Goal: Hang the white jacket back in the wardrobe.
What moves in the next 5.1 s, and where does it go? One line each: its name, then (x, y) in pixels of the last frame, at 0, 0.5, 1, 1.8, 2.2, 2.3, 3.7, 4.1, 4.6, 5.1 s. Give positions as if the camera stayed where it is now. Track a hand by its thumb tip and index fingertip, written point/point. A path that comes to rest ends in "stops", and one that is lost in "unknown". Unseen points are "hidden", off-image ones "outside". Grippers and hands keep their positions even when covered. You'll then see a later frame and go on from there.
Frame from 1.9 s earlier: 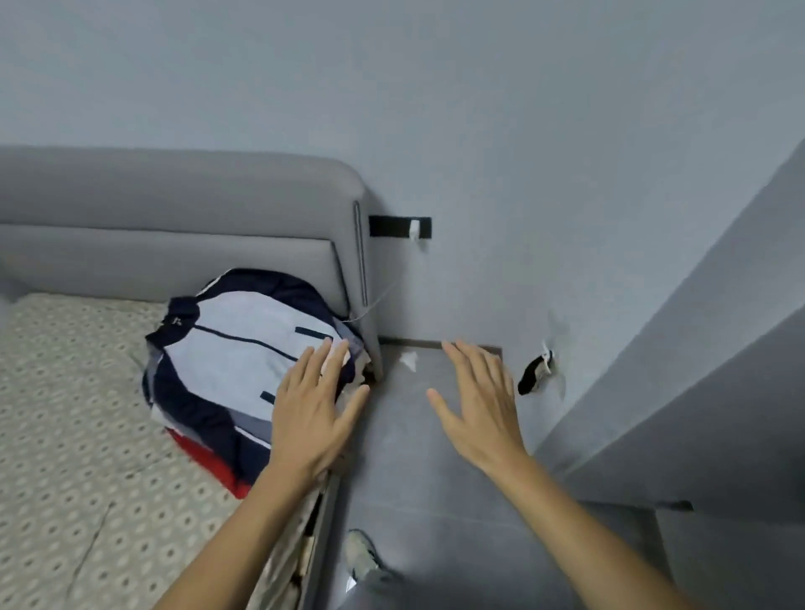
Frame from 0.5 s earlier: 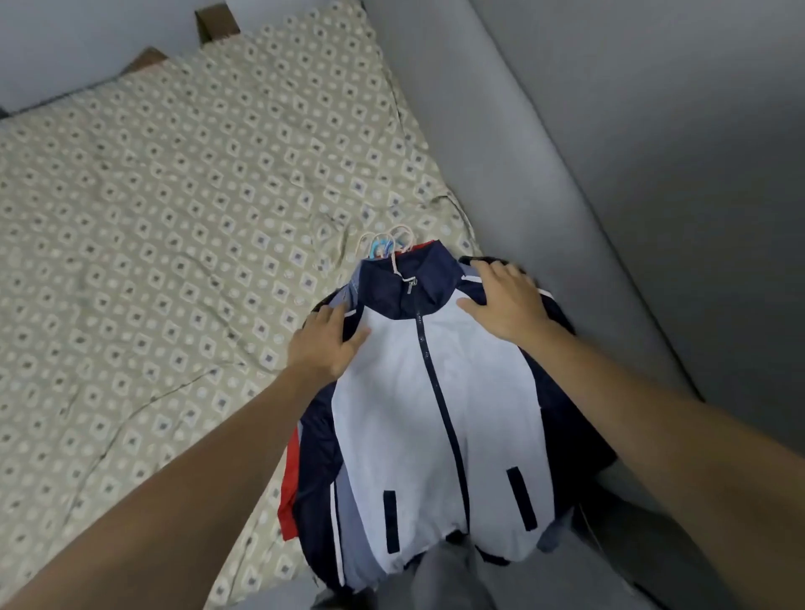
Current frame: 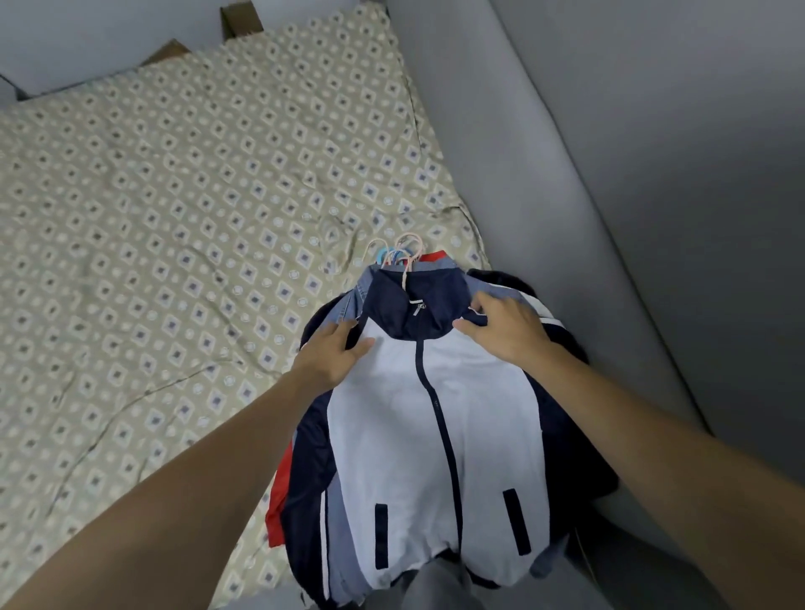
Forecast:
white and navy zip jacket on hanger: (438, 434) (379, 575) hidden hidden hidden hidden hidden hidden hidden hidden
left hand: (372, 337)/(354, 317) (321, 401)/(296, 415) unknown
right hand: (458, 319)/(477, 314) (476, 429)/(522, 442) unknown

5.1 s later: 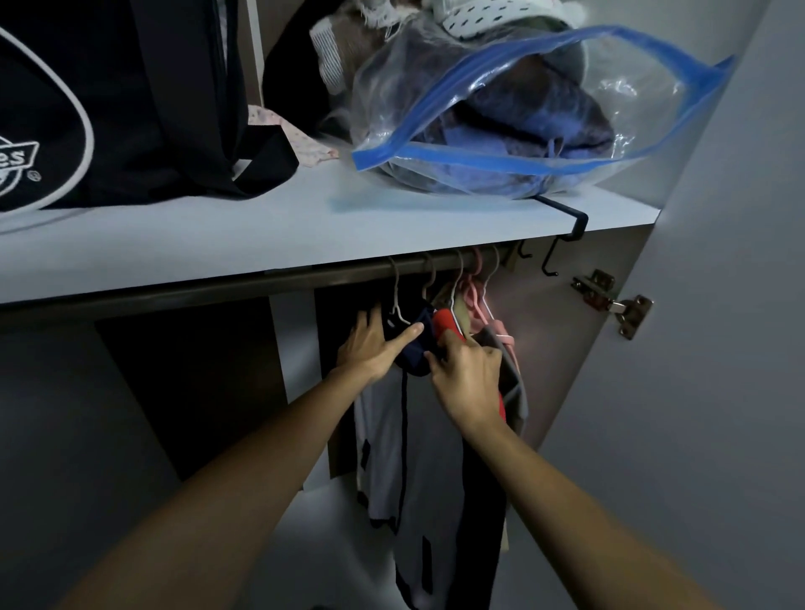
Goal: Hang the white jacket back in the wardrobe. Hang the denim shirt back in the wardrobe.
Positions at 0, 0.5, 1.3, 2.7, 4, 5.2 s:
white and navy zip jacket on hanger: (425, 459) (409, 450) (385, 472) stops
left hand: (419, 325)/(378, 301) (419, 320)/(377, 292) (392, 391)/(352, 352) unknown
right hand: (432, 355)/(443, 356) (429, 373)/(435, 346) (460, 412)/(457, 369) unknown

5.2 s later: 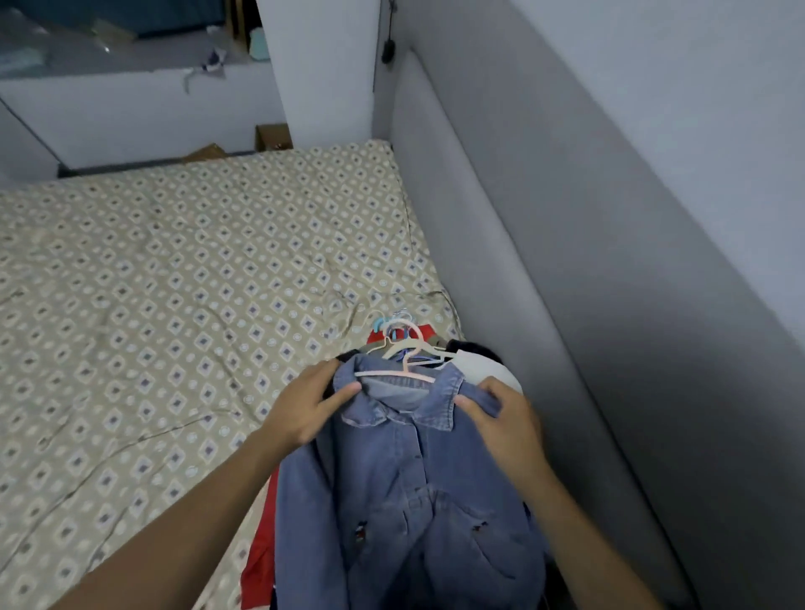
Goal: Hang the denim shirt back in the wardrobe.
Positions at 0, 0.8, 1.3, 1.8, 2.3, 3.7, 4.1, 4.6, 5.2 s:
denim shirt on pink hanger: (415, 491) outside hidden hidden hidden hidden hidden hidden hidden

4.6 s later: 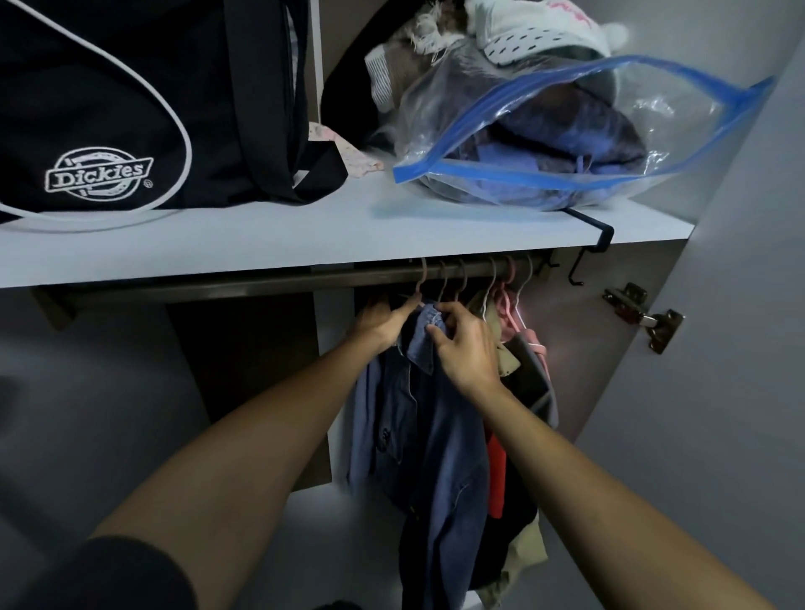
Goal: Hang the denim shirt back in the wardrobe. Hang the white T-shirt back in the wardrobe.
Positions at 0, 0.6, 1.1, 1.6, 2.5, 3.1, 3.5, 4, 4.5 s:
denim shirt on pink hanger: (425, 440) (431, 428) (442, 415) (502, 459) stops
left hand: (421, 286)/(397, 309) (431, 294)/(412, 316) (442, 296)/(417, 314) (438, 393)/(385, 365) unknown
right hand: (431, 325)/(437, 308) (447, 340)/(447, 322) (467, 356)/(468, 323) (491, 435)/(495, 386) unknown

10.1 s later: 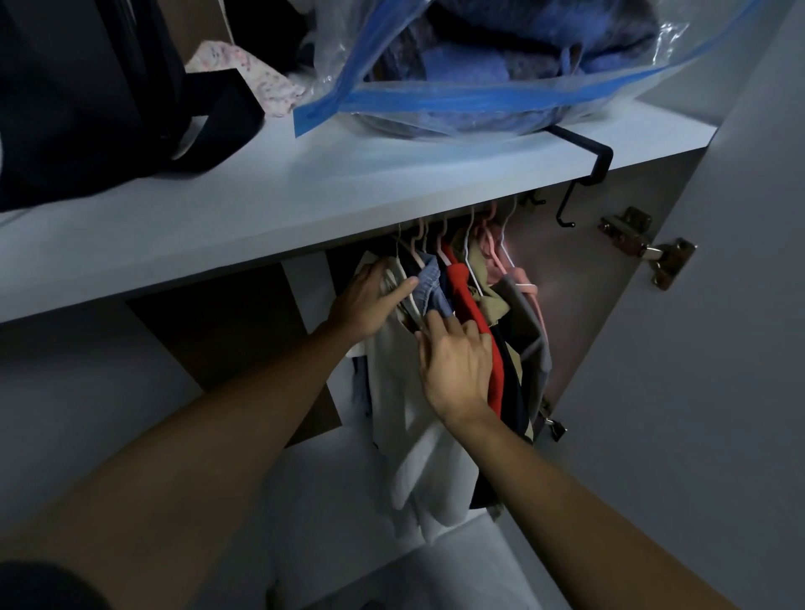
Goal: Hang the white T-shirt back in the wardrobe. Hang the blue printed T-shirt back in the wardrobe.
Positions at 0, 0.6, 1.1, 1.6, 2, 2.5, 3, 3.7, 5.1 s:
white T-shirt on white hanger: (413, 421) (422, 415) (404, 390) stops
left hand: (414, 279)/(393, 258) (399, 289)/(365, 262) outside unknown
right hand: (425, 333)/(432, 327) (429, 347)/(441, 315) outside/(307, 525) unknown

